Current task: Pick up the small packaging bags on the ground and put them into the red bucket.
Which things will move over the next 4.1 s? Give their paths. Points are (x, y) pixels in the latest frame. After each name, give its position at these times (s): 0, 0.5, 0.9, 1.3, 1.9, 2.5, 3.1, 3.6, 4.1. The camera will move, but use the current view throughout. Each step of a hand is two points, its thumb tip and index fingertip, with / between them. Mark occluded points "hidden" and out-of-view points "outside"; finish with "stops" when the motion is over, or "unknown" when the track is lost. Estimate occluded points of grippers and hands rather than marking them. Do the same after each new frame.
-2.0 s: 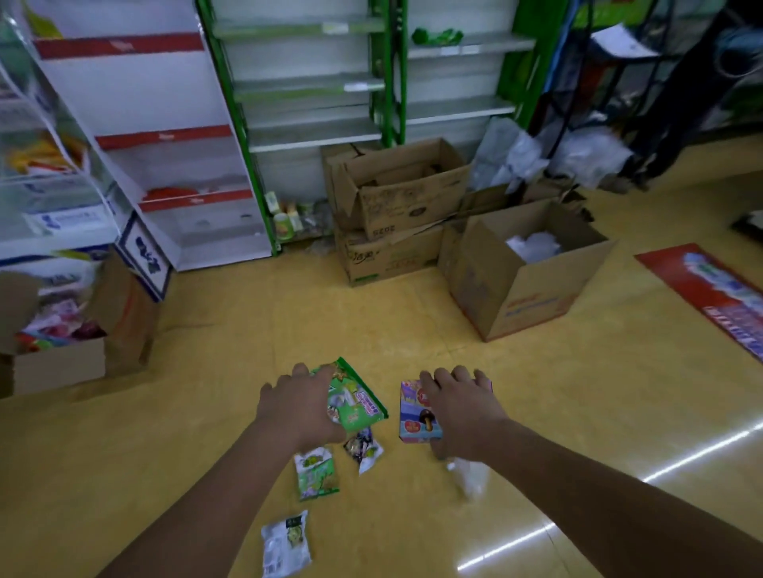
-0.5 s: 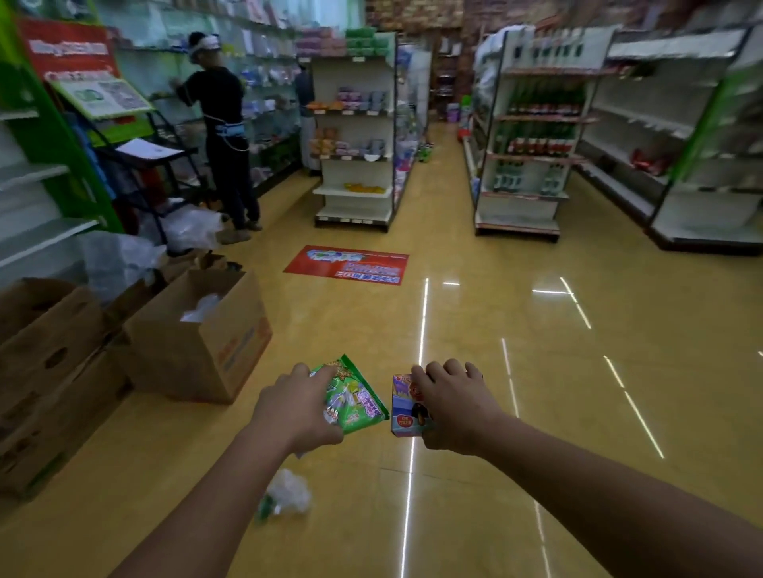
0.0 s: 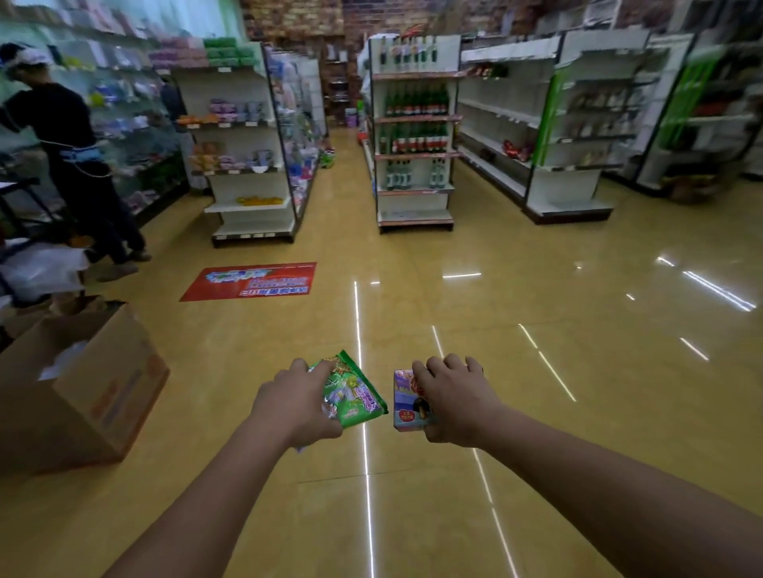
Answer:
green and white snack bag: (346, 394) (505, 392) (625, 404) (703, 412) (755, 478) outside outside outside outside
blue and pink snack packet: (414, 399) (588, 415) (716, 451) outside outside outside outside outside outside
left hand: (342, 425)/(336, 358) (500, 417)/(493, 355) (613, 425)/(613, 371) (687, 426)/(696, 389) (739, 488)/(743, 457) outside/(720, 573) outside outside outside
right hand: (422, 426)/(413, 356) (587, 444)/(584, 373) (709, 484)/(718, 417) outside outside outside outside outside outside

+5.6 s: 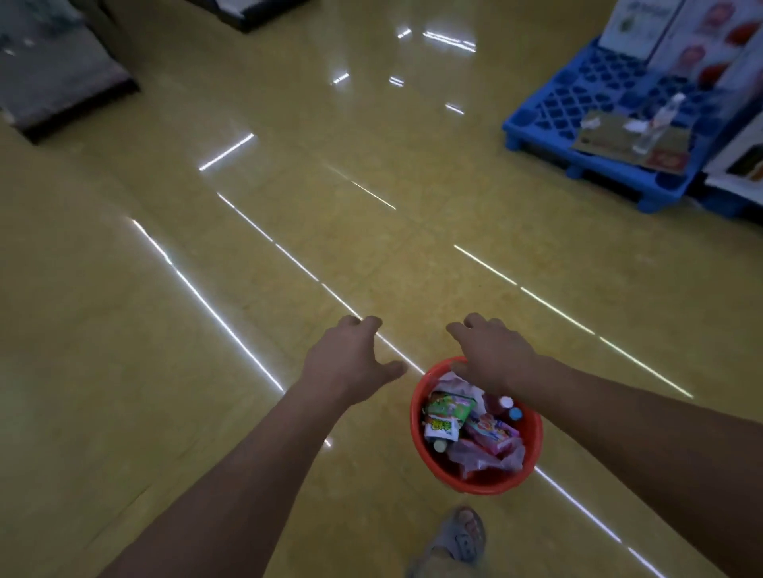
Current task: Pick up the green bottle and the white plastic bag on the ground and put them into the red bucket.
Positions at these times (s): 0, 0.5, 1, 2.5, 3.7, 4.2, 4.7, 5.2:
left hand: (409, 362)/(380, 313) outside/(36, 510) outside unknown
right hand: (449, 361)/(450, 327) (221, 488)/(225, 422) outside outside outside outside outside outside

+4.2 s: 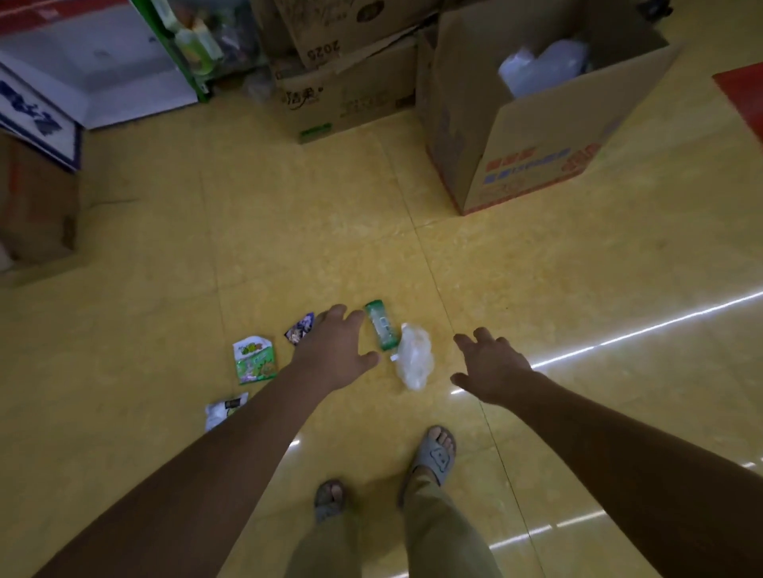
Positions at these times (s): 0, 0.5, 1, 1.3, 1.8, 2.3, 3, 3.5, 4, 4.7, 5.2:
green plastic bottle: (381, 325) (381, 325) (381, 325) (381, 325) (381, 328) (405, 306) (562, 198) outside hidden hidden hidden
white translucent plastic bag: (414, 356) (414, 356) (414, 356) (414, 356) (409, 358) (436, 343) (612, 277) outside outside hidden hidden
left hand: (379, 353)/(360, 309) (393, 334)/(376, 309) (392, 349)/(387, 328) (398, 341)/(392, 317) (396, 346)/(394, 327) (411, 332)/(420, 308) (557, 243)/(594, 207) outside unknown
right hand: (449, 375)/(457, 337) (423, 360)/(430, 331) (401, 360)/(408, 331) (401, 365)/(405, 333) (406, 365)/(404, 340) (433, 354)/(430, 324) (609, 285)/(611, 236) outside outside unknown

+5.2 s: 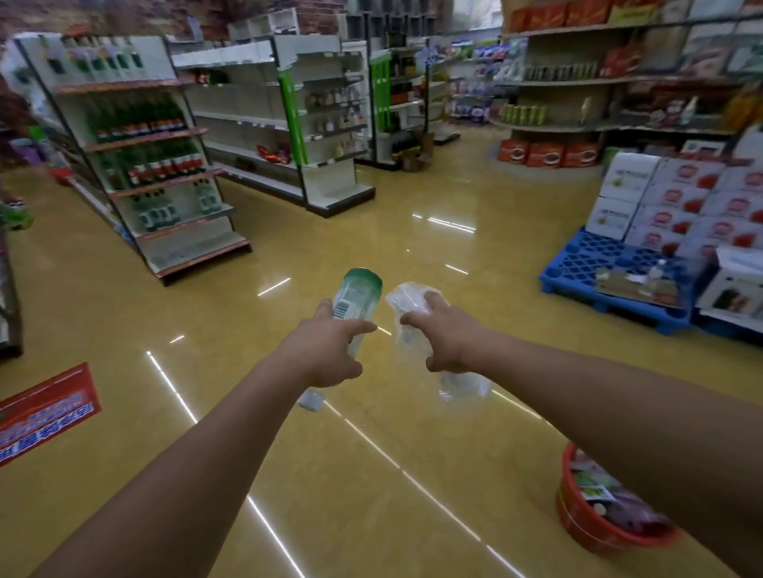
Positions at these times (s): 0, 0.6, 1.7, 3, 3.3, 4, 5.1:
green plastic bottle: (347, 323) (509, 313) (625, 311) (608, 447) (593, 463) (590, 466) hidden
white translucent plastic bag: (432, 343) (591, 364) (716, 363) (640, 455) (623, 461) (622, 468) (717, 419)
left hand: (355, 366)/(377, 321) (504, 349)/(532, 321) (613, 335)/(646, 327) (612, 461)/(620, 445) (601, 480)/(604, 458) (605, 471)/(603, 459) outside
right hand: (433, 361)/(403, 315) (589, 370)/(564, 324) (710, 377)/(706, 340) (642, 463)/(635, 450) (618, 475)/(614, 462) (596, 466)/(599, 458) outside

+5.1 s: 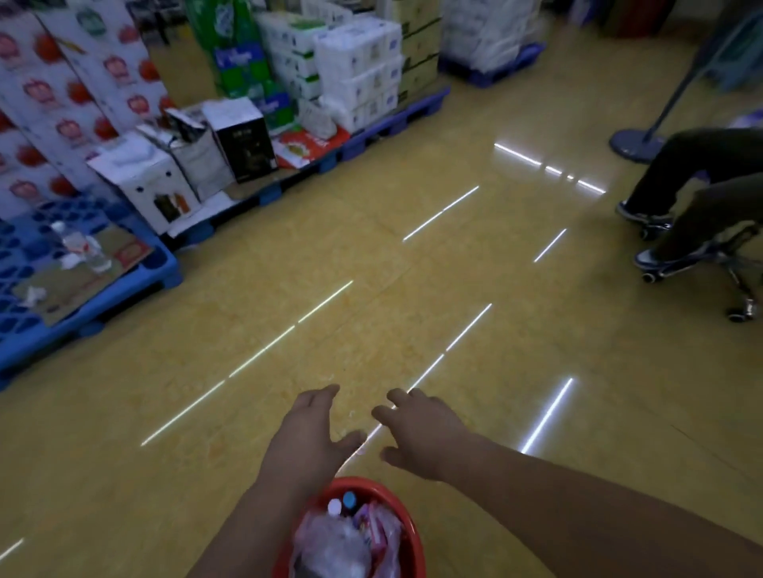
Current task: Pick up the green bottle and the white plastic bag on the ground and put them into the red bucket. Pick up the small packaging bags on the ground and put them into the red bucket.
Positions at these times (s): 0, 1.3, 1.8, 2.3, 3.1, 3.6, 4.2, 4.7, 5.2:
right hand: (381, 448)/(378, 409) outside unknown

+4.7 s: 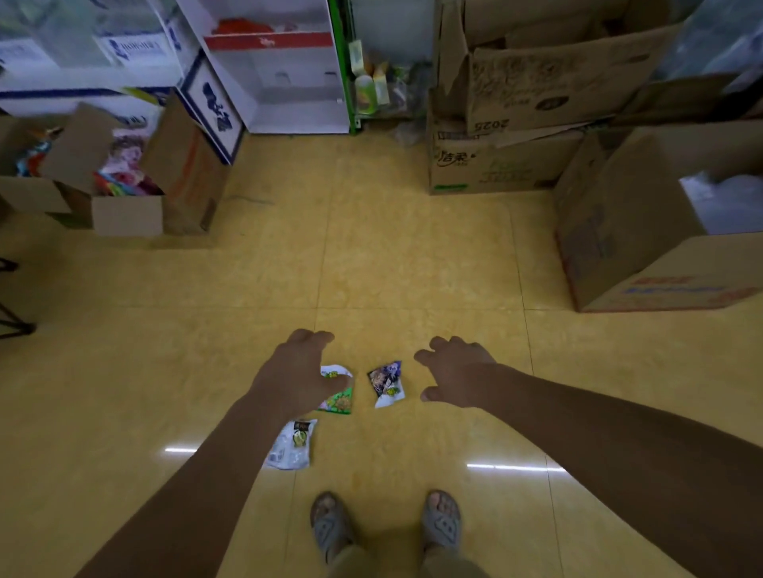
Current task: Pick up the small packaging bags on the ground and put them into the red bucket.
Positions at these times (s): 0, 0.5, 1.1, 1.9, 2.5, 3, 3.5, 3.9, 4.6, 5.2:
green and white snack bag: (336, 390) (336, 390) (336, 390) (336, 388) (333, 363) (306, 333) (188, 306) outside hidden hidden
dark purple snack bag: (386, 383) (386, 383) (386, 383) (377, 383) (374, 360) (363, 324) (286, 271) (110, 317) hidden hidden
left hand: (353, 377)/(330, 329) (370, 373)/(359, 346) (363, 399)/(353, 375) (354, 399)/(343, 365) (352, 378)/(344, 335) (337, 347)/(319, 289) (256, 318)/(193, 224) (53, 409)/outside unknown
right hand: (420, 393)/(420, 355) (389, 384)/(394, 360) (383, 401)/(384, 373) (380, 394)/(374, 372) (374, 372)/(369, 349) (366, 342)/(351, 311) (290, 303)/(260, 261) (167, 335)/(75, 298) unknown

